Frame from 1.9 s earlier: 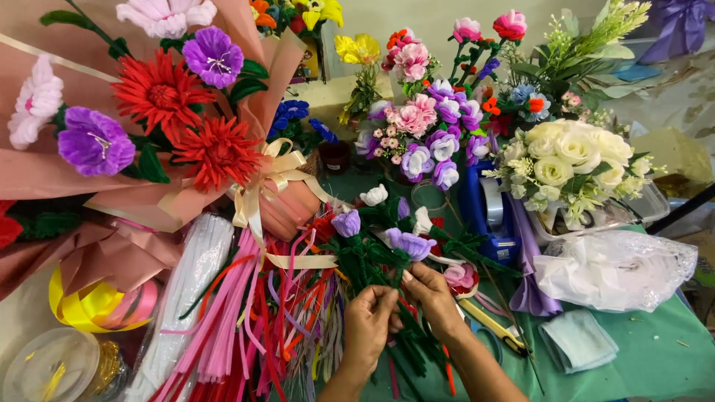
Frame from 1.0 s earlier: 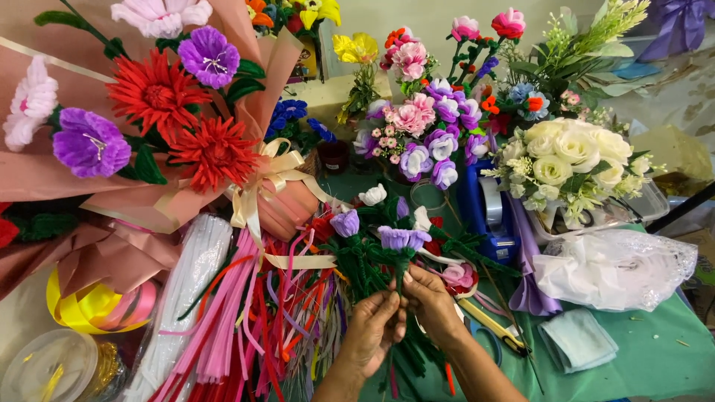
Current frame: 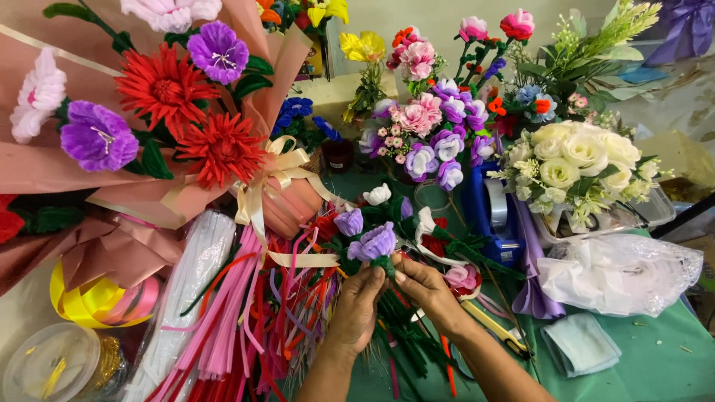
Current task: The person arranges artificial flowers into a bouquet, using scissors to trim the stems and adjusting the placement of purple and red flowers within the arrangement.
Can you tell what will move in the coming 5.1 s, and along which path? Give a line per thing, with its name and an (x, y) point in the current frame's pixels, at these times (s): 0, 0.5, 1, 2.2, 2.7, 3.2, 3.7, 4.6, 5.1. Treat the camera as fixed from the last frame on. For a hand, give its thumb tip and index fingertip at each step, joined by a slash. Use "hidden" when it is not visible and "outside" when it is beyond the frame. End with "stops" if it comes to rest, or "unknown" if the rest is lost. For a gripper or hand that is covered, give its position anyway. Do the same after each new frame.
lavender pipe-cleaner flower with green stem: (374, 248) (378, 253) (369, 251) (384, 235) (399, 212) (451, 214) (455, 225) (416, 225) (410, 224)
left hand: (381, 270)/(396, 264) (382, 272)/(388, 283) (389, 277)/(397, 261) (395, 248)/(411, 263) (395, 235)/(406, 251) (373, 310)/(360, 306) (410, 274)/(404, 250) (412, 277)/(410, 270) (415, 289)/(411, 267)
right hand: (395, 276)/(378, 272) (392, 282)/(404, 293) (391, 281)/(404, 294) (394, 284)/(397, 298) (402, 261)/(409, 279) (449, 260)/(463, 277) (447, 269)/(464, 285) (418, 269)/(429, 283) (418, 266)/(425, 279)

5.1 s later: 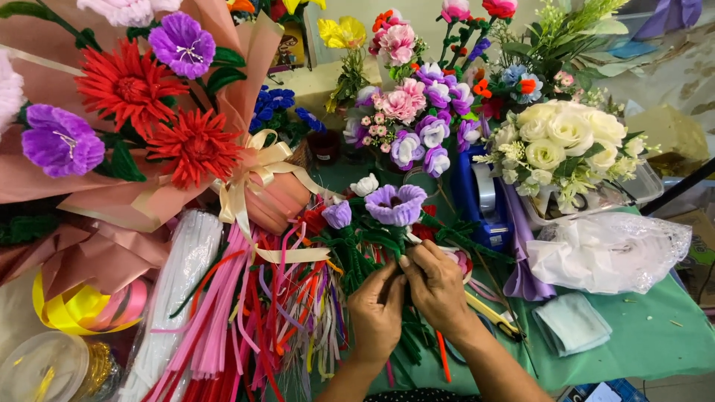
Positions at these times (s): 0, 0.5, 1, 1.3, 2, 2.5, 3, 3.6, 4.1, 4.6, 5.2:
lavender pipe-cleaner flower with green stem: (395, 214) (408, 216) (401, 216) (399, 213) (411, 217) (418, 219) (409, 213) (394, 214) (378, 227) (367, 231) (361, 231)
left hand: (403, 279)/(397, 257) (395, 277)/(391, 256) (403, 281)/(404, 271) (402, 277)/(411, 282) (407, 286)/(411, 307) (403, 287)/(407, 310) (403, 287)/(414, 306) (404, 282)/(402, 268) (393, 271)/(395, 283) (391, 275)/(407, 260) (396, 282)/(400, 283)
right hand: (404, 256)/(412, 269) (402, 266)/(398, 269) (405, 268)/(398, 275) (403, 268)/(408, 286) (411, 280)/(410, 280) (408, 278)/(405, 285) (410, 280)/(407, 287) (409, 274)/(418, 286) (399, 283)/(400, 296) (400, 287)/(407, 298) (389, 288)/(373, 284)

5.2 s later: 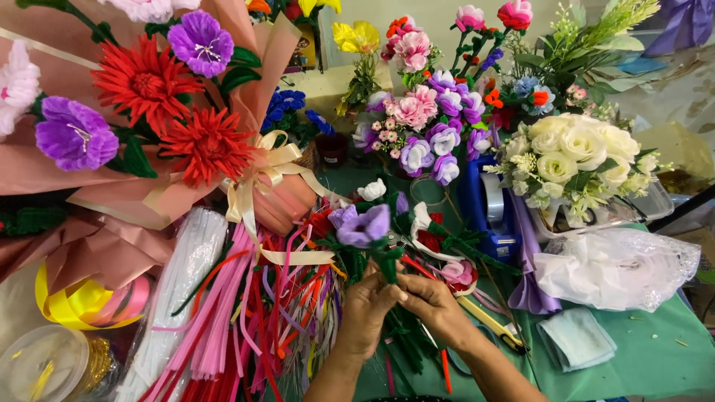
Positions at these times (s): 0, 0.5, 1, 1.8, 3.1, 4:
lavender pipe-cleaner flower with green stem: (369, 236) (383, 234) (364, 237) (379, 232) (360, 228) (371, 229)
left hand: (402, 288)/(406, 289) (401, 287)/(401, 278) (396, 284)/(398, 286) (385, 283)/(403, 284) (379, 280)/(388, 288) (389, 284)/(405, 287)
right hand: (395, 294)/(379, 289) (397, 293)/(400, 309) (394, 296)/(390, 306) (390, 301)/(390, 320) (385, 302)/(382, 317) (397, 303)/(404, 320)

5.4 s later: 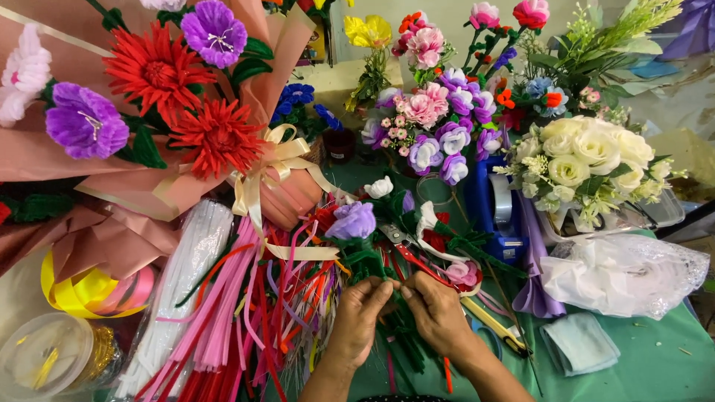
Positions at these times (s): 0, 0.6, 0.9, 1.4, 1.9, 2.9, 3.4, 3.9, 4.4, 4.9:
lavender pipe-cleaner flower with green stem: (355, 231) (402, 229) (420, 225) (418, 225) (416, 227) (405, 226) (421, 231) (407, 226) (393, 227) (407, 230)
left hand: (392, 286)/(399, 285) (398, 293)/(401, 286) (400, 300)/(406, 286) (397, 299)/(394, 291) (404, 304)/(407, 299) (398, 296)/(393, 278) (395, 296)/(396, 287) (391, 297)/(394, 288) (393, 297)/(397, 285) (391, 297)/(391, 276)
right hand: (404, 289)/(412, 301) (404, 292)/(410, 301) (411, 284)/(415, 291) (410, 287)/(416, 294) (411, 284)/(418, 296) (407, 291)/(409, 304) (409, 283)/(400, 283) (402, 291)/(406, 300) (404, 296)/(395, 296) (400, 291)/(391, 296)

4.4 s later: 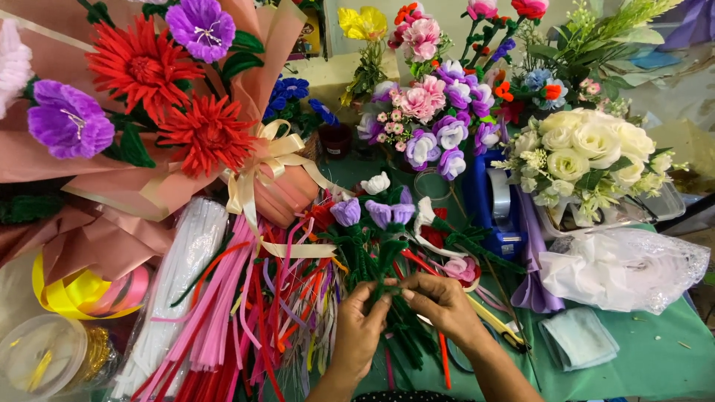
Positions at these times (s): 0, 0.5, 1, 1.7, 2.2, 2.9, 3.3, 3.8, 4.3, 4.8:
lavender pipe-cleaner flower with green stem: (390, 224) (404, 227) (415, 231) (421, 238) (410, 231) (405, 225) (375, 239) (371, 240) (363, 236) (364, 236)
left hand: (390, 295)/(395, 283) (389, 296)/(389, 273) (381, 291)/(394, 293) (385, 292)/(400, 304) (393, 297)/(408, 308) (402, 303)/(415, 315) (398, 288)/(401, 279) (397, 287)/(402, 286) (396, 281)/(398, 278) (397, 281)/(394, 284)
right hand: (401, 295)/(392, 294) (397, 289)/(388, 294) (404, 288)/(405, 297) (400, 285)/(403, 299) (404, 293)/(392, 292) (407, 288)/(408, 299) (397, 294)/(398, 307) (396, 294)/(402, 310) (399, 289)/(407, 305) (400, 289)/(413, 305)

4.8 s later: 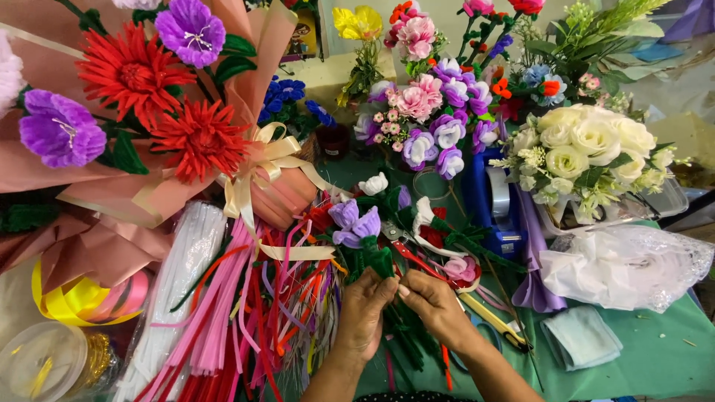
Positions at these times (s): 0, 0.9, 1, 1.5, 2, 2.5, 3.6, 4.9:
lavender pipe-cleaner flower with green stem: (361, 237) (366, 234) (369, 230) (367, 227) (366, 226) (363, 226) (341, 235) (347, 229)
left hand: (395, 281)/(392, 284) (389, 280)/(407, 270) (396, 283)/(398, 281) (394, 283)/(394, 281) (395, 277)/(398, 282) (391, 277)/(393, 278) (381, 281)/(379, 293) (384, 282)/(387, 285)
right hand: (398, 289)/(412, 305) (402, 294)/(400, 305) (400, 292)/(409, 308) (400, 293)/(410, 307) (395, 294)/(377, 283) (388, 294)/(374, 295) (386, 290)/(392, 296) (390, 292)/(390, 305)

